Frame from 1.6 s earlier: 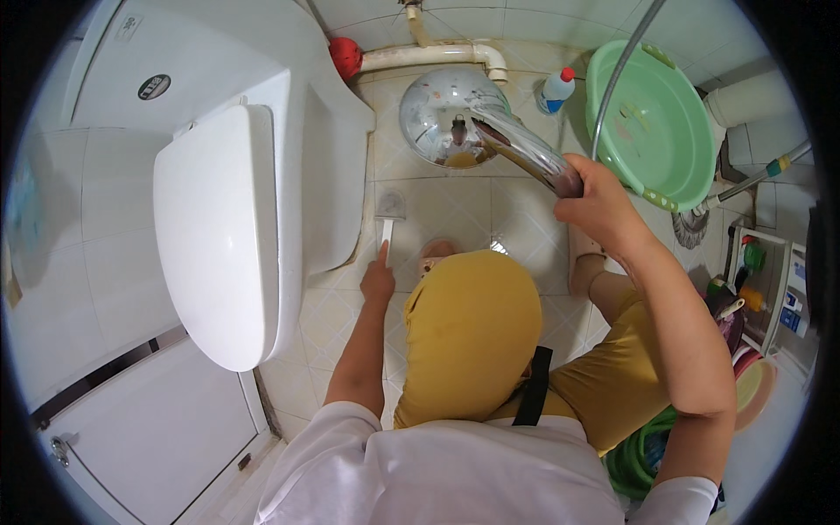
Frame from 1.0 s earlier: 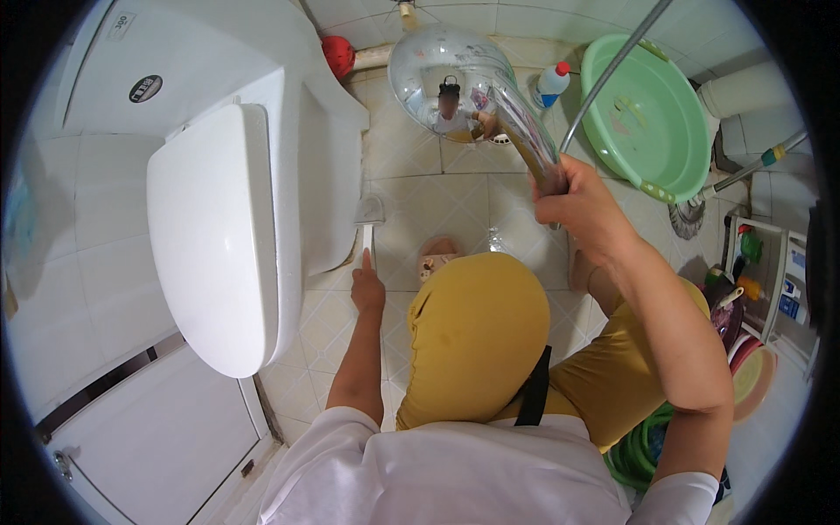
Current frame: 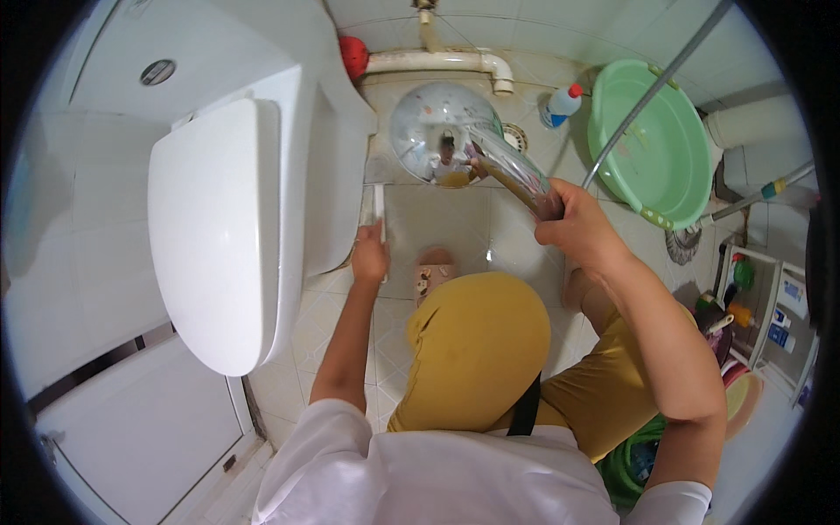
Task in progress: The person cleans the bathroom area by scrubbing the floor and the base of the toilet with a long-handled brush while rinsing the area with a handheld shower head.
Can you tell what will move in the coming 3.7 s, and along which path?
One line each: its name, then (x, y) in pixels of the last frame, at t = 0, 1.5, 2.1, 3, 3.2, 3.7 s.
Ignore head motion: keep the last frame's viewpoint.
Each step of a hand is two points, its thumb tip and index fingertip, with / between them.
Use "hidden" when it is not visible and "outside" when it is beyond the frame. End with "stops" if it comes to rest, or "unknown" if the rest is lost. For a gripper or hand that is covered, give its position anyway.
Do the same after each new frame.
chrome handheld shower head: (463, 140) (384, 243) stops
small wooden stool: hidden hidden hidden (405, 413) (387, 430) (400, 406)
left hand: (381, 242)/(380, 217) (257, 296)/(224, 273) (258, 294)/(226, 273) (254, 279)/(226, 260) (251, 302)/(224, 286) (229, 348)/(204, 352)
right hand: (535, 233)/(541, 215) (422, 220)/(414, 211) (432, 218)/(420, 210) (431, 257)/(428, 252) (446, 349)/(455, 331) (478, 371)/(492, 368)

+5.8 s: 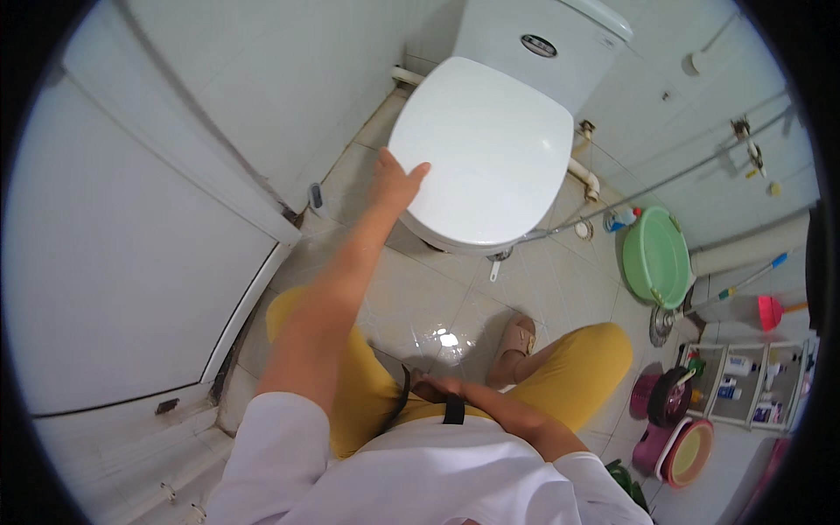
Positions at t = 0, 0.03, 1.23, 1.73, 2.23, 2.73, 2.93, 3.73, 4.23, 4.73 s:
small wooden stool: (423, 390) (414, 389) (381, 398) (374, 381) hidden hidden hidden (380, 395) stops
white door with metal knob: (131, 256) (131, 256) (131, 256) (131, 256) (23, 233) (37, 239) (54, 228) (185, 212) stops
left hand: (414, 171)/(368, 152) (411, 173)/(364, 154) (425, 202)/(382, 169) (380, 153)/(378, 107) unknown
right hand: (414, 376)/(415, 387) (411, 377)/(412, 388) (392, 402)/(395, 408) (385, 368)/(390, 367) (388, 329)/(391, 324) (398, 347)/(400, 342) (401, 351)/(403, 344) (435, 320)/(435, 315) (473, 301)/(476, 293) (493, 249)/(495, 238)

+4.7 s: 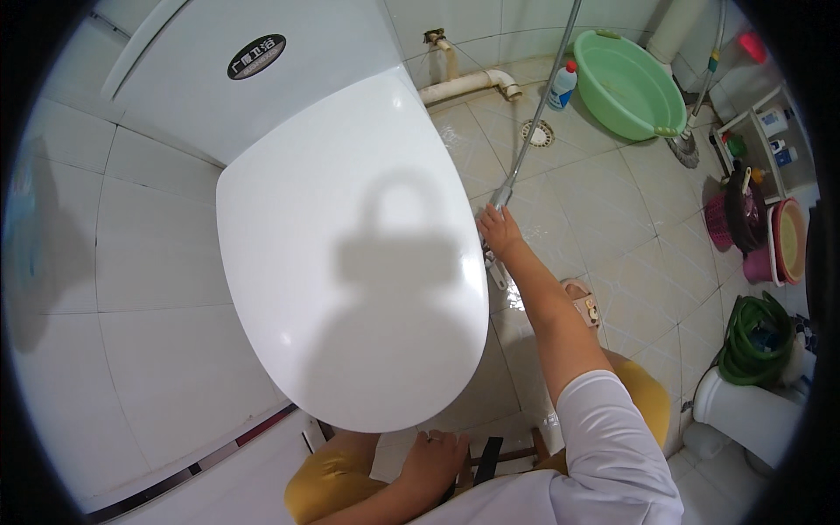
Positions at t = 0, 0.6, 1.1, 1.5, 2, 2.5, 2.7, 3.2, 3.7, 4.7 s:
chrome handheld shower head: (490, 244) (523, 271) (553, 286) (543, 301) (536, 317) (489, 428) (482, 437) (466, 433) (468, 431) (473, 432)
white long-handled scrub brush: (496, 273) (496, 273) (471, 231) (478, 267) (431, 311) (376, 360) (390, 364) (419, 346) (372, 357) (424, 341)
left hand: (446, 468)/(463, 432) (490, 350)/(487, 340) (507, 290)/(500, 268) (472, 327)/(470, 317) (381, 355)/(382, 343) (358, 375)/(362, 358) (377, 387)/(378, 370) (392, 364)/(403, 342) (348, 376)/(356, 357) (405, 358)/(410, 338)
right hand: (486, 234)/(478, 220) (537, 258)/(533, 254) (569, 271)/(564, 269) (559, 283)/(553, 281) (574, 279)/(565, 269) (544, 369)/(532, 363) (535, 376)/(525, 372) (515, 373)/(502, 368) (533, 379)/(511, 372) (517, 371)/(506, 368)

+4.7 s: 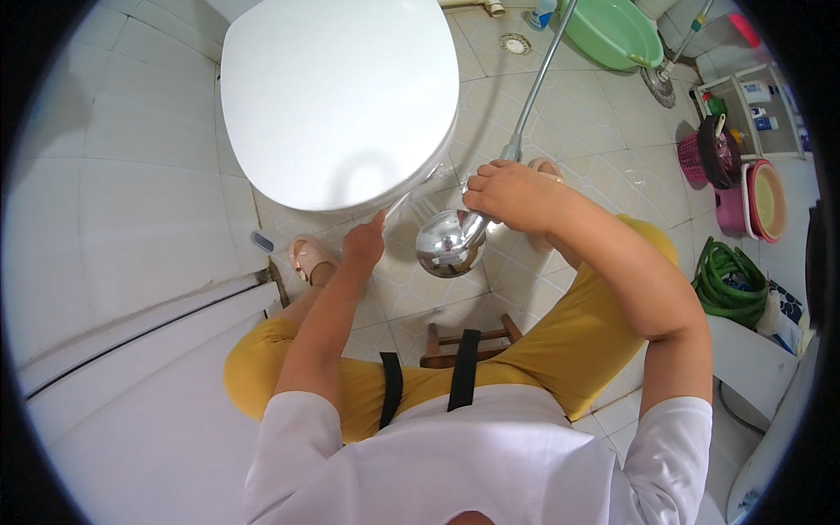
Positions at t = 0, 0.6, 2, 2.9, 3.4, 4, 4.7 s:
chrome handheld shower head: (453, 241) (455, 240) (458, 234) (439, 239) (430, 223) (432, 223) (443, 221)
white long-handled scrub brush: (396, 206) (365, 218) (288, 209) (363, 206) (340, 166) (345, 176) (336, 147)
left hand: (376, 229)/(382, 211) (329, 248)/(345, 225) (263, 227)/(264, 225) (382, 253)/(363, 229) (355, 211)/(339, 185) (360, 220)/(344, 194) (351, 188)/(339, 167)
right hand: (493, 209)/(481, 205) (493, 208)/(480, 205) (497, 209)/(486, 201) (470, 230)/(452, 219) (457, 215)/(444, 203) (457, 212)/(444, 197) (470, 221)/(457, 193)

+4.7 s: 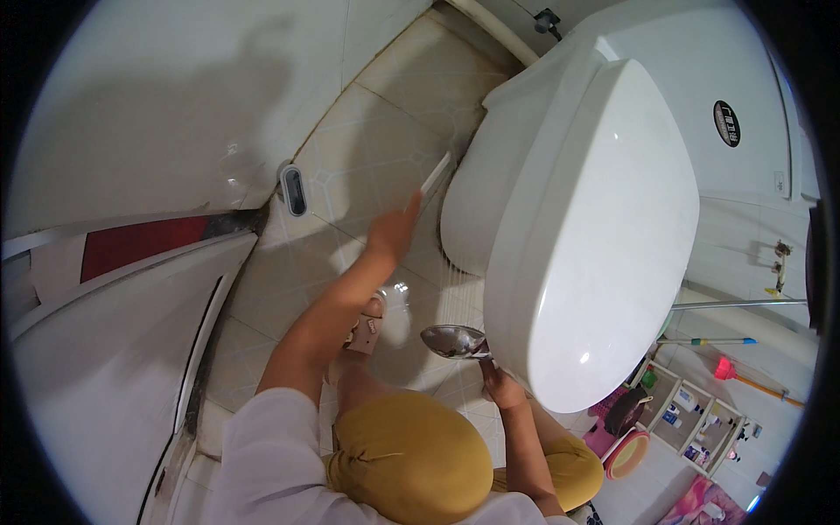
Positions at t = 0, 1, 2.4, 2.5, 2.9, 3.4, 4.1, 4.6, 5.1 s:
chrome handheld shower head: (458, 343) (431, 376) (463, 1) outside outside outside outside outside outside
white long-handled scrub brush: (433, 177) (372, 238) (365, 95) (367, 100) (352, 133) (413, 47) (487, 80) (480, 82) (496, 80)
left hand: (402, 224)/(414, 195) (360, 296)/(353, 262) (355, 136)/(357, 114) (352, 140)/(354, 117) (337, 191)/(336, 166) (404, 68)/(404, 62) (467, 98)/(465, 96) (456, 99)/(464, 92) (480, 95)/(478, 94)
right hand: (479, 364)/(491, 337) (467, 394)/(473, 379) (537, 26)/outside (551, 12)/outside outside (562, 5)/outside (574, 5)/outside (576, 22)/outside (569, 25)/outside

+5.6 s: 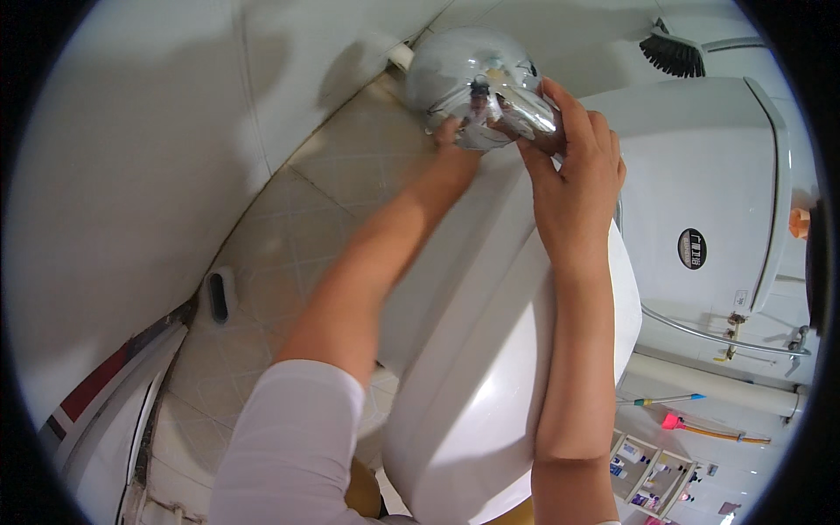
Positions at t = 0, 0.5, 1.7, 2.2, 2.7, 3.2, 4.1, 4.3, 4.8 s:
chrome handheld shower head: (480, 93) (475, 95) (460, 101) (457, 97) (443, 112) (459, 106) (409, 43) (415, 29) (430, 35)
white long-handled scrub brush: (446, 160) (440, 157) (404, 160) (383, 160) (393, 173) (386, 174) (404, 172) (406, 164) (427, 145)
left hand: (483, 140)/(475, 125) (423, 178)/(423, 174) (392, 187)/(391, 182) (370, 190)/(360, 190) (355, 187)/(359, 186) (357, 187)/(357, 181) (371, 195)/(386, 181) (377, 189)/(389, 173) (411, 159)/(412, 154)
right hand: (533, 149)/(545, 92) (526, 150)/(536, 94) (514, 152)/(522, 100) (514, 147)/(522, 92) (514, 150)/(503, 89) (522, 147)/(519, 89) (456, 56)/(454, 17) (468, 60)/(469, 12) (469, 44)/(471, 4)

